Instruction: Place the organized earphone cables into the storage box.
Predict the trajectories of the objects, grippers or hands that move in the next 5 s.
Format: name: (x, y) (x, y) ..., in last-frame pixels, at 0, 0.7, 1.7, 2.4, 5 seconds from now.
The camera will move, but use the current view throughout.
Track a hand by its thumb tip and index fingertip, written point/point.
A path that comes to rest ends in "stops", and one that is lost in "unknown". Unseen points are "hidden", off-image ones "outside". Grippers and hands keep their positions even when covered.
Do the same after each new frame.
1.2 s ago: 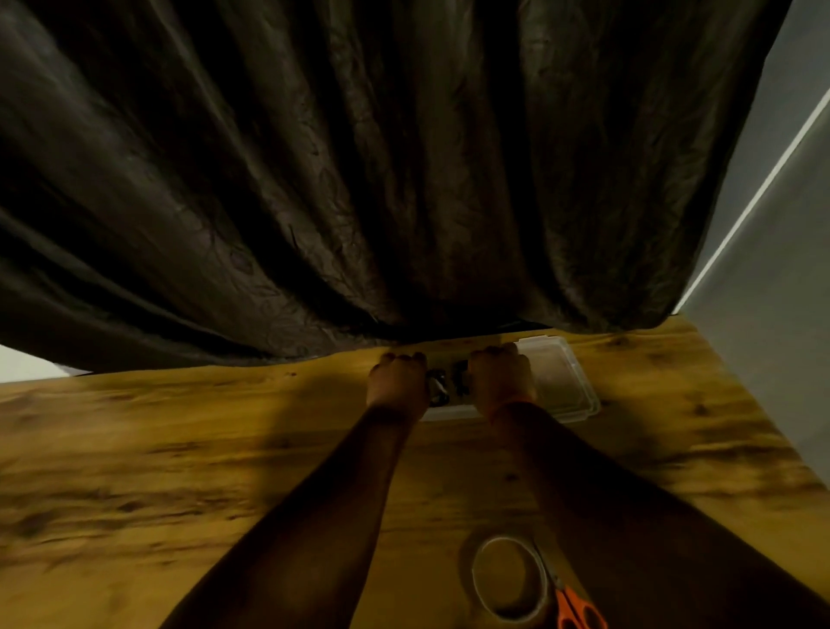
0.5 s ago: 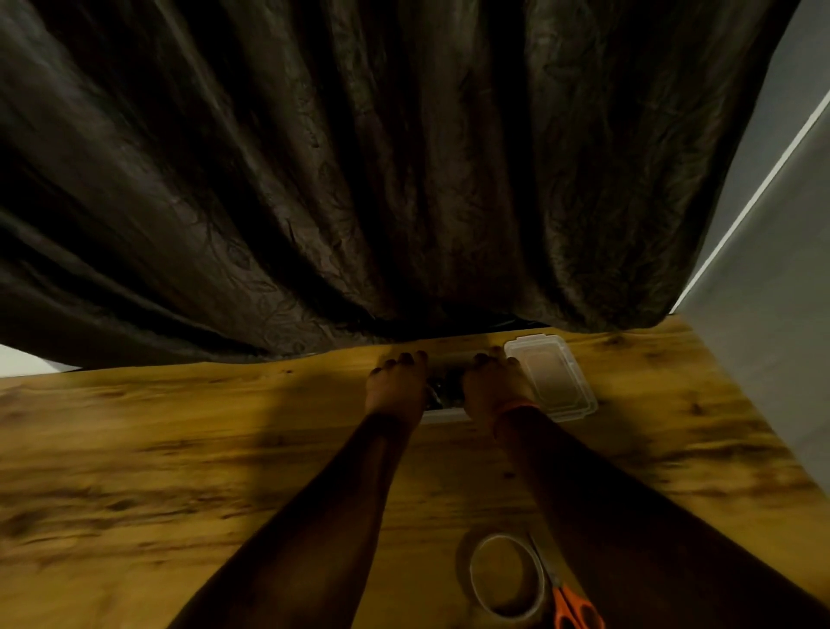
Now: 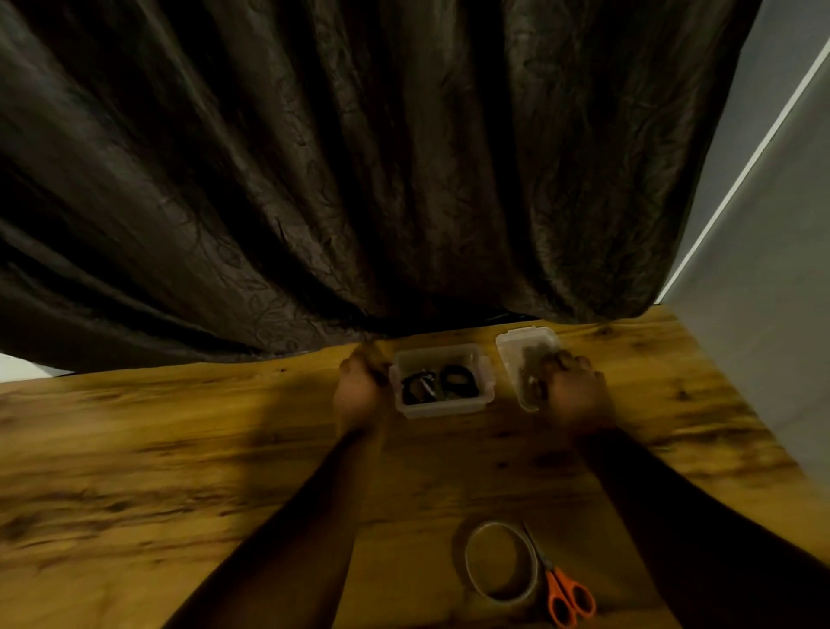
clear plastic storage box: (442, 381) (442, 381) (441, 388) (392, 399) (358, 409)
clear plastic lid: (533, 366) (543, 367) (437, 371) (387, 389) (355, 402)
coiled black earphone cable: (458, 381) (458, 381) (458, 381) (458, 381) (381, 403)
roll of clear tape: (501, 562) (501, 562) (501, 562) (501, 562) (458, 411)
left hand: (381, 363)/(377, 363) (365, 405)/(369, 401) (406, 387)/(383, 359) (357, 408)/(330, 381) (384, 454)/(370, 429)
right hand: (536, 385)/(545, 361) (552, 417)/(560, 405) (489, 372)/(479, 362) (439, 397)/(432, 365) (444, 422)/(436, 393)

